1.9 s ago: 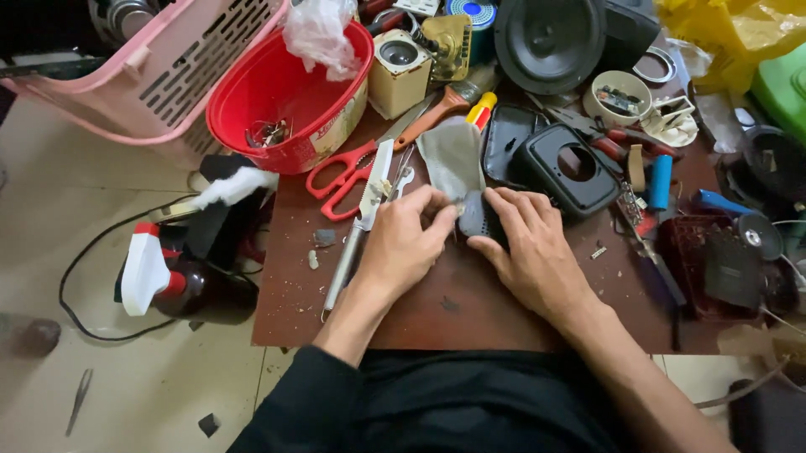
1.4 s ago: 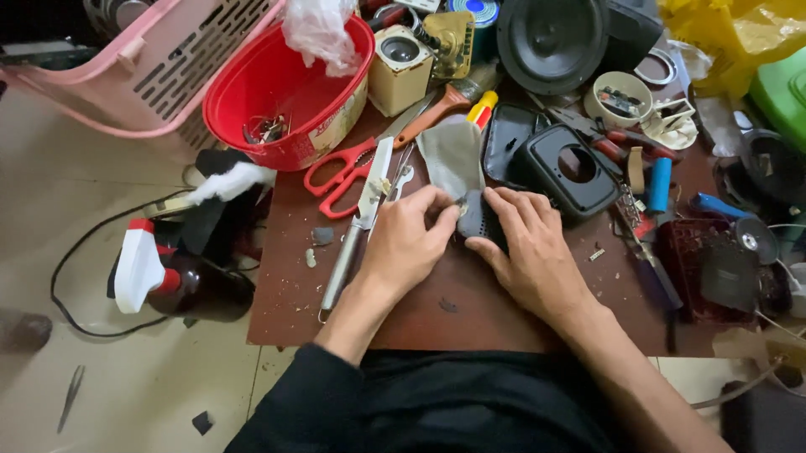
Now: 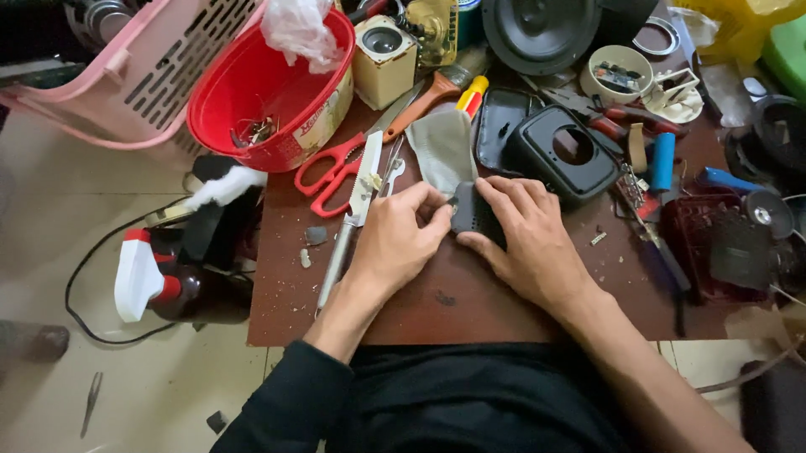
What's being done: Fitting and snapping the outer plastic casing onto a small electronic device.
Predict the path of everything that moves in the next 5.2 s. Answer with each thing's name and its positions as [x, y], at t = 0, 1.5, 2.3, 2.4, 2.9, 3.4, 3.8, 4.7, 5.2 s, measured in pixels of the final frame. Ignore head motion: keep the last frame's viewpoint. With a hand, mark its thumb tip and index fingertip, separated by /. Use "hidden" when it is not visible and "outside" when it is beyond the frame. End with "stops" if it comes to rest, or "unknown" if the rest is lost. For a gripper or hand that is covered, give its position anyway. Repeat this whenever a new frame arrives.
small razor blade: [452, 206] [450, 198] [442, 198] [438, 196] [448, 209] [450, 207] [450, 214] [453, 212] [453, 208]
left hand: [449, 206]/[446, 211] [446, 205]/[445, 208] [443, 203]/[431, 173] [441, 204]/[443, 177] [444, 209]/[441, 198] [445, 209]/[447, 211] [445, 212]/[447, 214] [449, 218]/[450, 220] [450, 212]/[461, 197]
right hand: [459, 236]/[475, 181] [460, 241]/[471, 188] [460, 240]/[470, 189] stops

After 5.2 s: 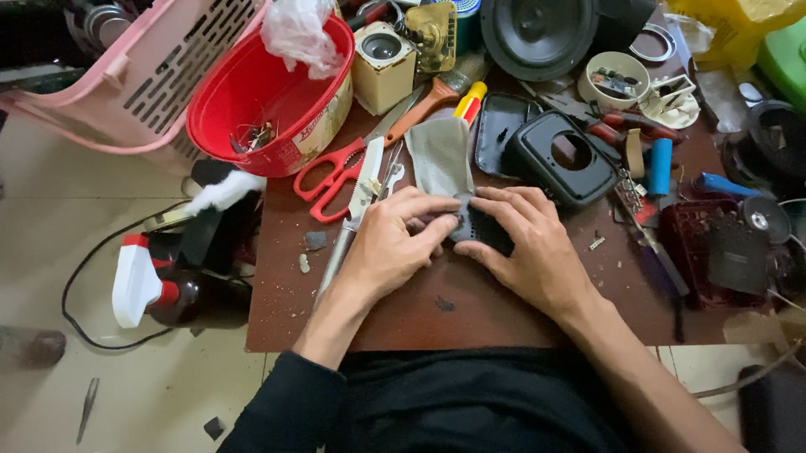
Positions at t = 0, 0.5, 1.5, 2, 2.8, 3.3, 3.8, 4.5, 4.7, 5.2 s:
left hand: [450, 218]/[461, 203] [443, 218]/[450, 211] [448, 214]/[452, 215] [449, 219]/[454, 219] [445, 221]/[452, 214] [458, 223]/[460, 223] [454, 213]/[454, 214] [460, 221]/[460, 223] [456, 223]/[459, 219] [445, 214]/[446, 207]
right hand: [457, 245]/[470, 200] [455, 247]/[470, 203] [457, 252]/[468, 211] [456, 254]/[465, 210] [456, 252]/[468, 209] [473, 226]/[476, 218] [471, 215]/[468, 208] [471, 218]/[474, 215] [473, 214]/[475, 214] [497, 197]/[498, 199]

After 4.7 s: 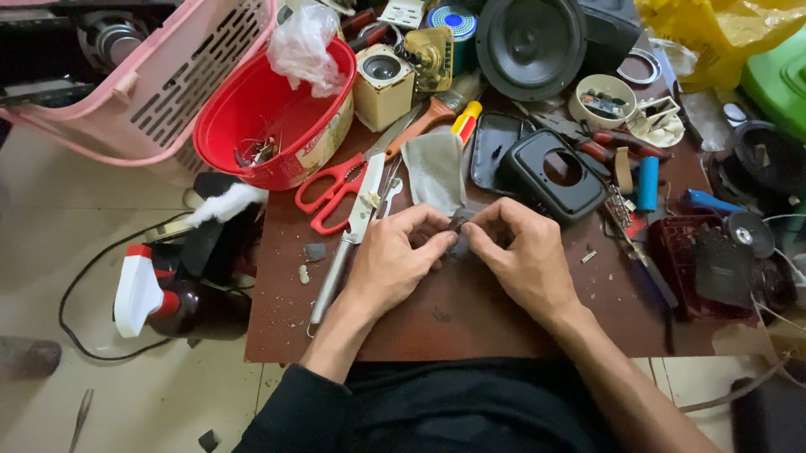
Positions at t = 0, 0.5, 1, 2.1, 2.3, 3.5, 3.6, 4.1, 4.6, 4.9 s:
dark perforated speaker cover: [474, 237] [485, 233] stops
left hand: [452, 236]/[455, 231] [442, 227]/[442, 220] [453, 227]/[455, 228] [458, 225]/[450, 229] [457, 227]/[452, 229] [458, 225]/[452, 229] [458, 226]/[454, 229] [458, 228]/[454, 230] [458, 233]/[452, 237] [452, 231]/[446, 232]
right hand: [468, 227]/[471, 227] [491, 211]/[492, 213] [470, 260]/[486, 212] [480, 248]/[488, 221] stops

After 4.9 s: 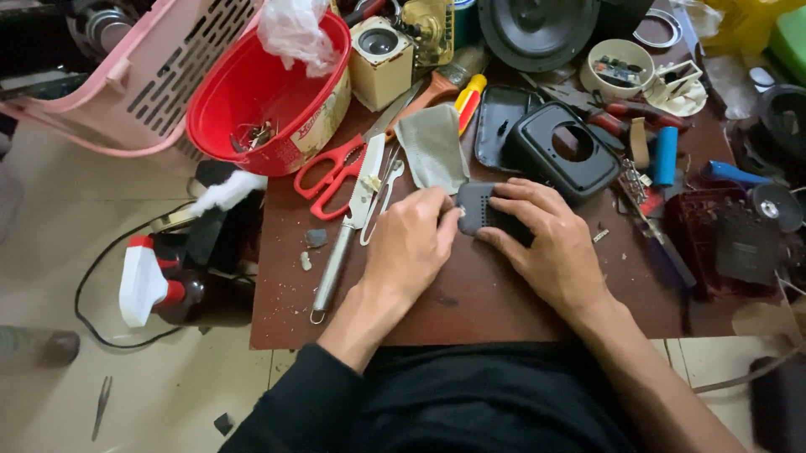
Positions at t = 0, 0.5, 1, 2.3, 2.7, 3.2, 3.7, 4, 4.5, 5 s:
small razor blade: [460, 211] [469, 225] [450, 198] [453, 198] [453, 202] stops
left hand: [455, 213]/[449, 215] [463, 216]/[458, 220] [445, 198]/[451, 201] [450, 205]/[453, 204] [452, 208]/[453, 207] [453, 207]/[455, 205] [454, 203]/[455, 199] [450, 205]/[453, 203] stops
right hand: [484, 231]/[492, 201] [480, 230]/[490, 201] [475, 235]/[504, 177] [491, 190]/[516, 177] [494, 189]/[517, 177] [493, 192]/[517, 179] [496, 190]/[520, 178] stops

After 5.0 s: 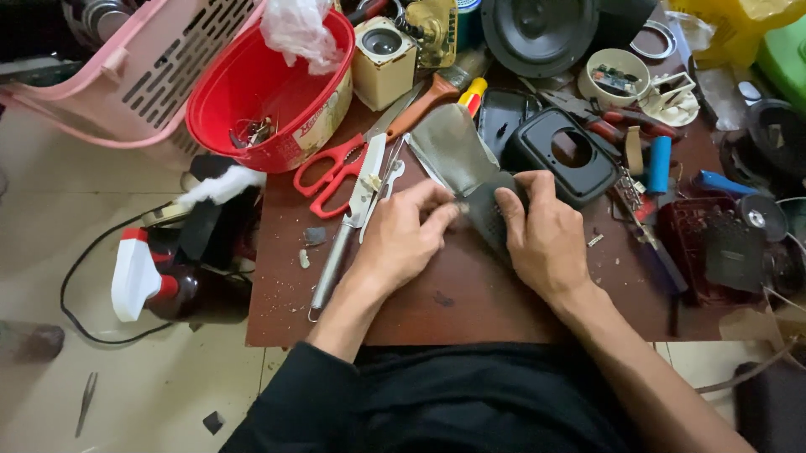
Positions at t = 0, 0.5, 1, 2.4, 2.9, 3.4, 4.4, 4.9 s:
dark perforated speaker cover: [494, 215] [496, 215] [501, 224] [510, 225] stops
small razor blade: [461, 205] [459, 190] [454, 183] [475, 194] stops
left hand: [454, 209]/[459, 209] [456, 198]/[459, 196] [453, 188]/[453, 189] [472, 201]/[467, 200] stops
right hand: [502, 191]/[522, 181] [506, 188]/[522, 181] [511, 188]/[524, 183] [529, 190]/[522, 176] stops

